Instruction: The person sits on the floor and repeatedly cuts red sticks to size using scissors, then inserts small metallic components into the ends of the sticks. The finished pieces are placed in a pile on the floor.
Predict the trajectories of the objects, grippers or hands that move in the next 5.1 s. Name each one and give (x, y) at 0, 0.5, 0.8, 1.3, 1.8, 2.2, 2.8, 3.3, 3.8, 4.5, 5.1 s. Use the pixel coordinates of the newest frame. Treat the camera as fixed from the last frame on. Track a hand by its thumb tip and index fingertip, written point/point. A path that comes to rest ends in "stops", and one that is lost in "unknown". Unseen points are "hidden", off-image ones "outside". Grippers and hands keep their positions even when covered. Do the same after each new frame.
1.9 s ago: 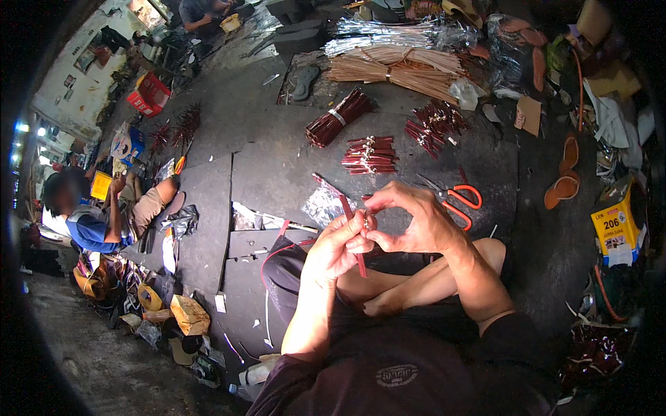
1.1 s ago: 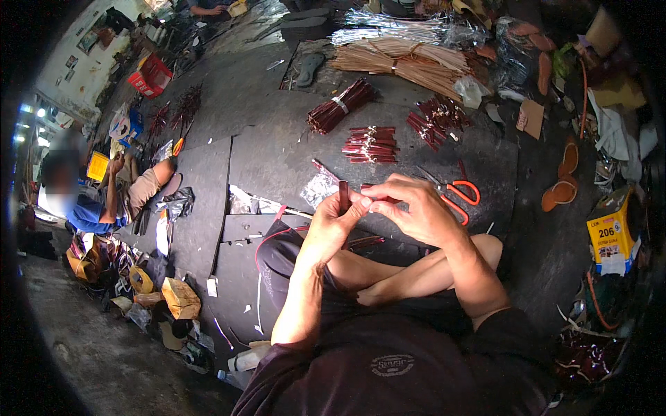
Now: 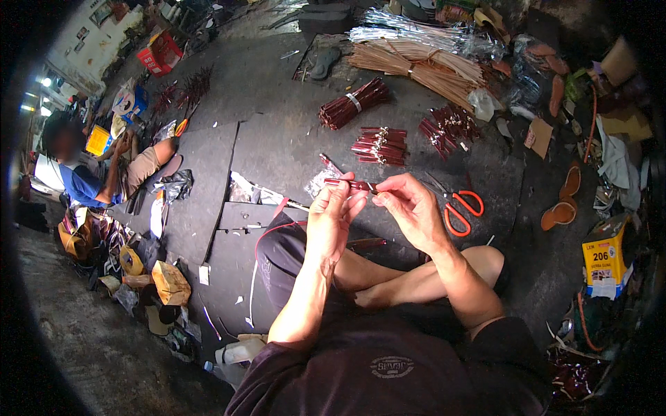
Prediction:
red strap with metal buckle: (353, 185) (355, 189) (367, 188) (369, 189) (373, 186) (375, 185) (376, 186) (371, 191) (366, 214) (370, 213) (373, 205)
left hand: (341, 185)/(350, 179) (348, 191)/(354, 180) (365, 201)/(361, 185) (371, 202)/(363, 185) (369, 200)/(360, 184) (371, 199)/(363, 184) (372, 202)/(367, 182) (369, 206)/(365, 187) (364, 225)/(362, 208) (361, 217)/(356, 208) (360, 205)/(358, 195)
right hand: (383, 198)/(380, 191) (381, 203)/(379, 194) (379, 204)/(381, 193) (381, 202)/(378, 190) (381, 202)/(386, 191) (383, 202)/(387, 190) (384, 202)/(387, 192) (380, 204)/(380, 194) (378, 221)/(380, 207) (380, 219)/(383, 209) (387, 211)/(384, 209)

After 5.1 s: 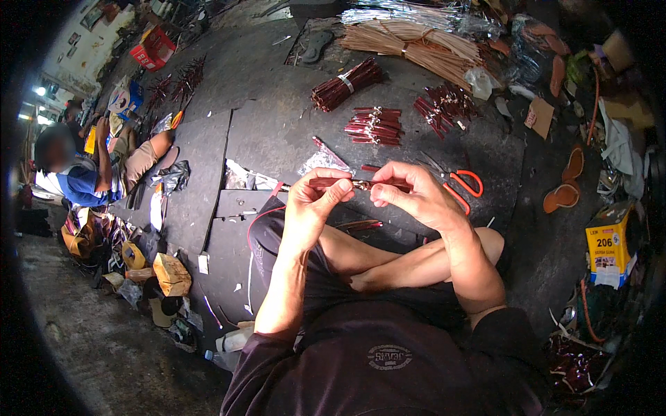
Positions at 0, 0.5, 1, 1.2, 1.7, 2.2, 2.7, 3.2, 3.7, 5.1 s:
left hand: (348, 185)/(346, 174) (361, 197)/(357, 188) (352, 173)/(342, 151) (355, 176)/(349, 153) (354, 177)/(329, 142) (354, 182)/(333, 148) (353, 186)/(332, 153) (356, 185)/(336, 152) (357, 189)/(342, 156) (344, 179)/(329, 160)
right hand: (376, 190)/(374, 188) (371, 199)/(372, 195) (379, 180)/(380, 169) (383, 182)/(381, 175) (376, 188)/(371, 179) (369, 190)/(371, 182) (366, 184)/(366, 182) (366, 196)/(371, 183) (364, 198)/(373, 191) (365, 186)/(363, 172)

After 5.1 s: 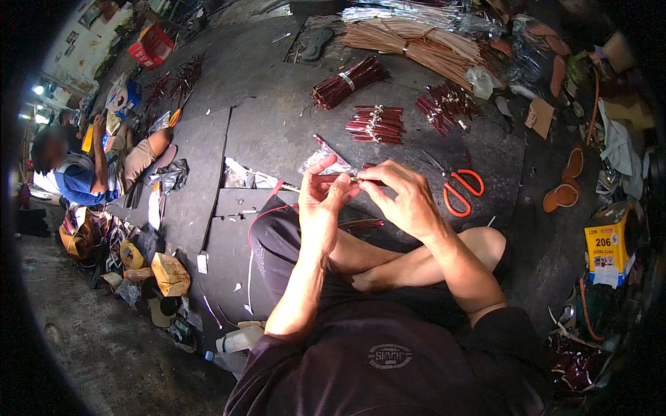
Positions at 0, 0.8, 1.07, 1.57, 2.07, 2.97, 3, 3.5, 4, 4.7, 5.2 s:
red strap with metal buckle: (355, 179) (355, 178) (353, 171) (357, 157) (373, 101) hidden hidden hidden hidden hidden hidden
red strap with metal buckle: hidden hidden hidden hidden hidden (403, 152) (405, 150) (352, 140) (339, 134) (363, 134) (374, 135)
left hand: (348, 178)/(333, 159) (346, 177)/(334, 163) (322, 170)/(328, 163) (329, 172)/(338, 165) (274, 153)/(278, 150) (328, 180)/(326, 177) (328, 181)/(326, 178) (345, 150)/(345, 142) (295, 139)/(299, 132) (301, 160)/(300, 154) (293, 152)/(293, 147)
right hand: (369, 186)/(367, 171) (367, 180)/(369, 171) (393, 166)/(387, 166) (383, 168)/(373, 165) (408, 109)/(402, 110) (396, 161)/(405, 155) (397, 161)/(406, 155) (363, 138)/(359, 132) (375, 125)/(373, 127) (414, 115)/(413, 116) (353, 174)/(362, 165)

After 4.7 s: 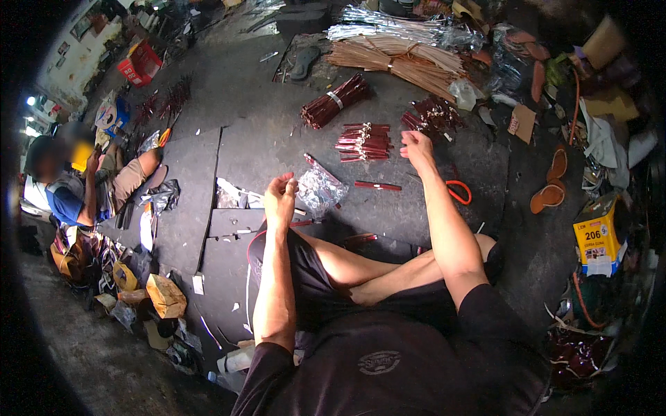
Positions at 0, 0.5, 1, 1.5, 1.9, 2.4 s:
red strap with metal buckle: (353, 152) (363, 152) (368, 155) (312, 172) (333, 180) (364, 136)
left hand: (293, 180)/(293, 174) (286, 172)/(285, 168) (305, 179)/(303, 175) (312, 172)/(317, 171) (330, 189)/(335, 181) (306, 183)/(299, 180)
right hand: (401, 131)/(400, 133) (344, 191)/(352, 182) (374, 164)/(379, 157) (326, 190)/(324, 187) (349, 157)/(345, 155) (374, 142)/(381, 135)

